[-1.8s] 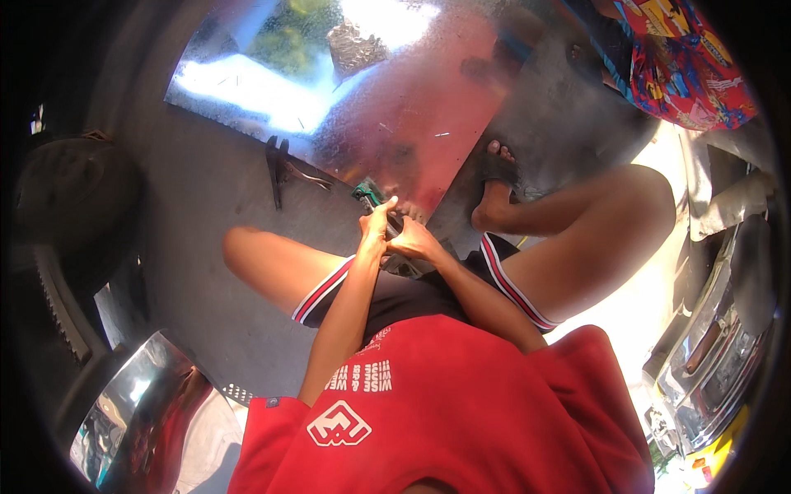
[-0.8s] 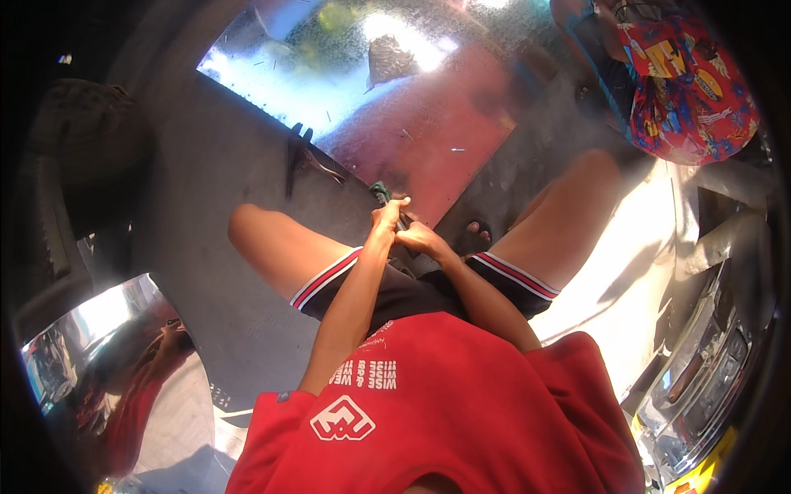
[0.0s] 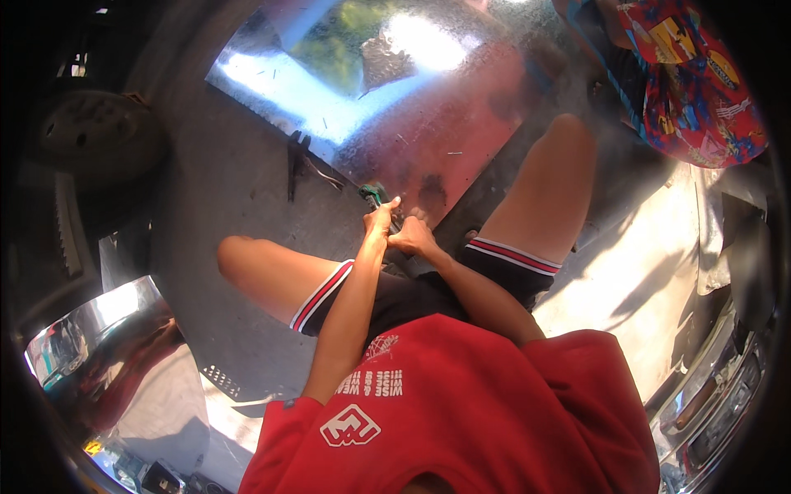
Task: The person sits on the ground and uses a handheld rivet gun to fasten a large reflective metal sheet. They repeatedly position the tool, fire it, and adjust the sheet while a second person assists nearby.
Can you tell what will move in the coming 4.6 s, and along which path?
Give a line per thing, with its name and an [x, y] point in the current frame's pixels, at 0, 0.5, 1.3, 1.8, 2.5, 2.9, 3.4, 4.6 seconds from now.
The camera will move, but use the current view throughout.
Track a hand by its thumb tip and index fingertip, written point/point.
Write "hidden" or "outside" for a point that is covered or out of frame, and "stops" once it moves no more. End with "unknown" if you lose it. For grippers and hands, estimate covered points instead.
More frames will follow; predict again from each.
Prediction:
green and black hand rivet gun: [387, 214] [387, 215] [410, 209] stops
left hand: [397, 198]/[394, 211] [357, 198]/[383, 195] [405, 216]/[433, 206] [398, 221]/[428, 206] [392, 237]/[425, 212] [394, 240]/[417, 218] stops
right hand: [385, 238]/[402, 236] [381, 231]/[398, 225] [399, 227]/[418, 215] [392, 224]/[414, 209] [395, 224]/[414, 211] [404, 228]/[412, 216] [403, 229]/[412, 217] [399, 228]/[409, 205]

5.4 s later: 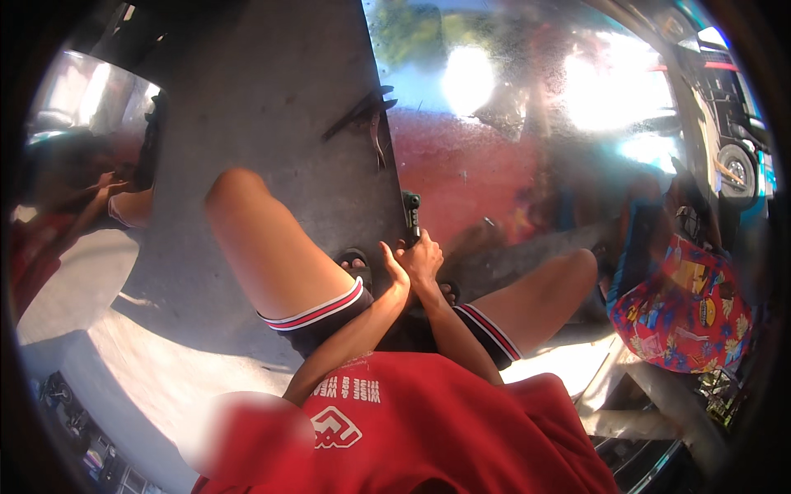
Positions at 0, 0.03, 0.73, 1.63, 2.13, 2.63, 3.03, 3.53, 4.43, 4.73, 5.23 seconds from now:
green and black hand rivet gun: [413, 230] [413, 231] [412, 229] [409, 230] [411, 231] [409, 231] [410, 228] [410, 229] [412, 223] [412, 214] [469, 197]
left hand: [377, 239]/[402, 235] [375, 239]/[400, 235] [377, 243]/[409, 243] [374, 243]/[390, 243] [377, 241]/[403, 241] [375, 241]/[403, 242] [375, 241]/[400, 238] [377, 244]/[398, 238] [382, 236]/[414, 229] [381, 220]/[414, 218] [438, 200]/[448, 203]
right hand: [397, 243]/[418, 231] [396, 243]/[416, 231] [398, 240]/[422, 224] [395, 240]/[415, 229] [396, 246]/[415, 231] [399, 249]/[416, 231] [395, 239]/[416, 224] [393, 238]/[415, 222] [393, 224]/[413, 226] [401, 219]/[414, 222] [446, 204]/[453, 201]

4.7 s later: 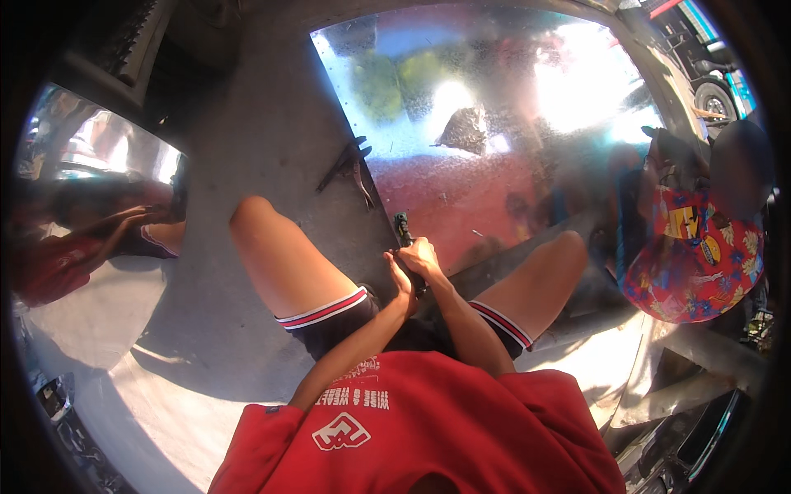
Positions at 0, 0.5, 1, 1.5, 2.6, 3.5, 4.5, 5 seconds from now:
green and black hand rivet gun: [407, 243] [447, 213] [403, 192] [411, 210] [404, 191] [403, 191] [395, 212] [413, 218]
left hand: [379, 253]/[410, 248] [419, 222]/[433, 225] [407, 185]/[416, 178] [413, 189]/[425, 197] [434, 195]/[423, 182] [433, 192]/[420, 187] [393, 214]/[414, 206] [405, 195]/[430, 209]
right hand: [396, 249]/[411, 250] [428, 224]/[434, 220] [396, 243]/[443, 207] [389, 271]/[428, 240] [412, 238]/[434, 212] [409, 237]/[429, 209] [396, 284]/[405, 260] [436, 247]/[405, 263]

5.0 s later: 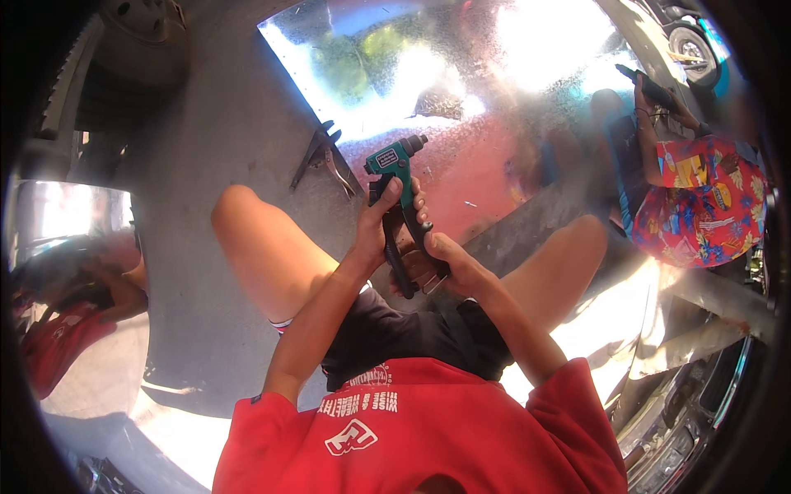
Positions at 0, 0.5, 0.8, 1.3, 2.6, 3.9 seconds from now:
green and black hand rivet gun: [399, 204] [374, 191] [376, 192] [382, 193] [377, 193] [429, 212]
left hand: [385, 179]/[416, 190] [360, 163]/[387, 171] [383, 167]/[388, 176] [404, 173]/[393, 176] [415, 187]/[392, 176] [427, 225]/[434, 187]
right hand: [431, 233]/[398, 254] [411, 263]/[439, 207] [403, 250]/[416, 224] [408, 250]/[419, 213] [392, 232]/[408, 194] [440, 172]/[449, 190]

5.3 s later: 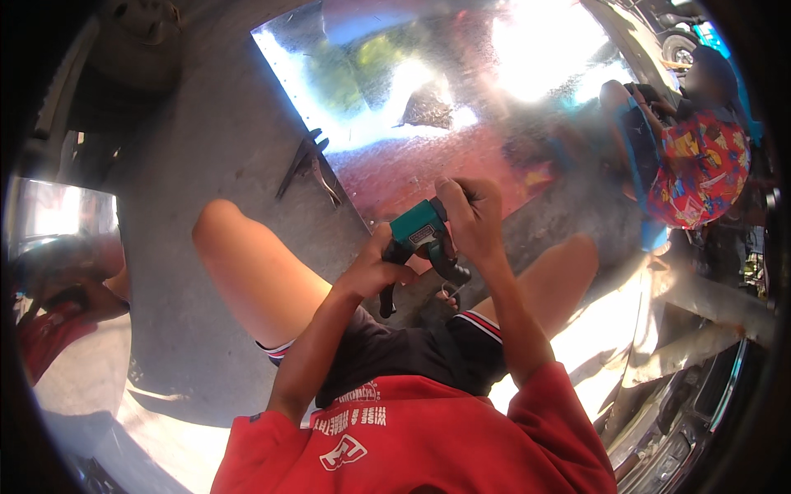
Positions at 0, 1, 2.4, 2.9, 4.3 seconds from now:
left hand: [412, 281]/[429, 238] [382, 281]/[432, 233] [387, 278]/[440, 238] [390, 278]/[440, 233] [402, 283]/[441, 241]
right hand: [437, 181]/[443, 206] [439, 190]/[445, 190] [471, 182]/[449, 165] [452, 192]/[452, 193] [454, 207]/[454, 211]

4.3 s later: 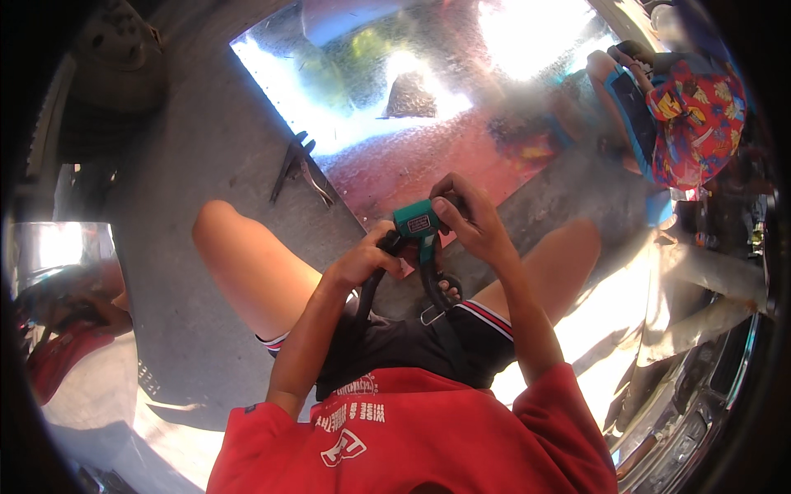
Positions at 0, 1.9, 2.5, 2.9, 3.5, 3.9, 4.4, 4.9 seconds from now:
green and black hand rivet gun: [412, 245] [352, 205] [353, 221] [357, 278] [342, 216] [365, 212] [360, 222] [360, 240]
small metal blind rivet: hidden hidden hidden hidden [419, 141] [399, 151] [389, 149] [380, 168]
left hand: [391, 280]/[429, 233] [379, 197]/[366, 184] [363, 211]/[367, 203] [371, 276]/[369, 259] [323, 200]/[352, 199] [340, 196]/[375, 210] [337, 206]/[372, 220] [346, 235]/[376, 235]
right hand: [435, 199]/[437, 202] [371, 262]/[389, 208] [401, 174]/[408, 159] [387, 128]/[384, 124] [421, 139]/[414, 135] [418, 136]/[409, 137] [401, 139]/[397, 141] [381, 161]/[384, 164]

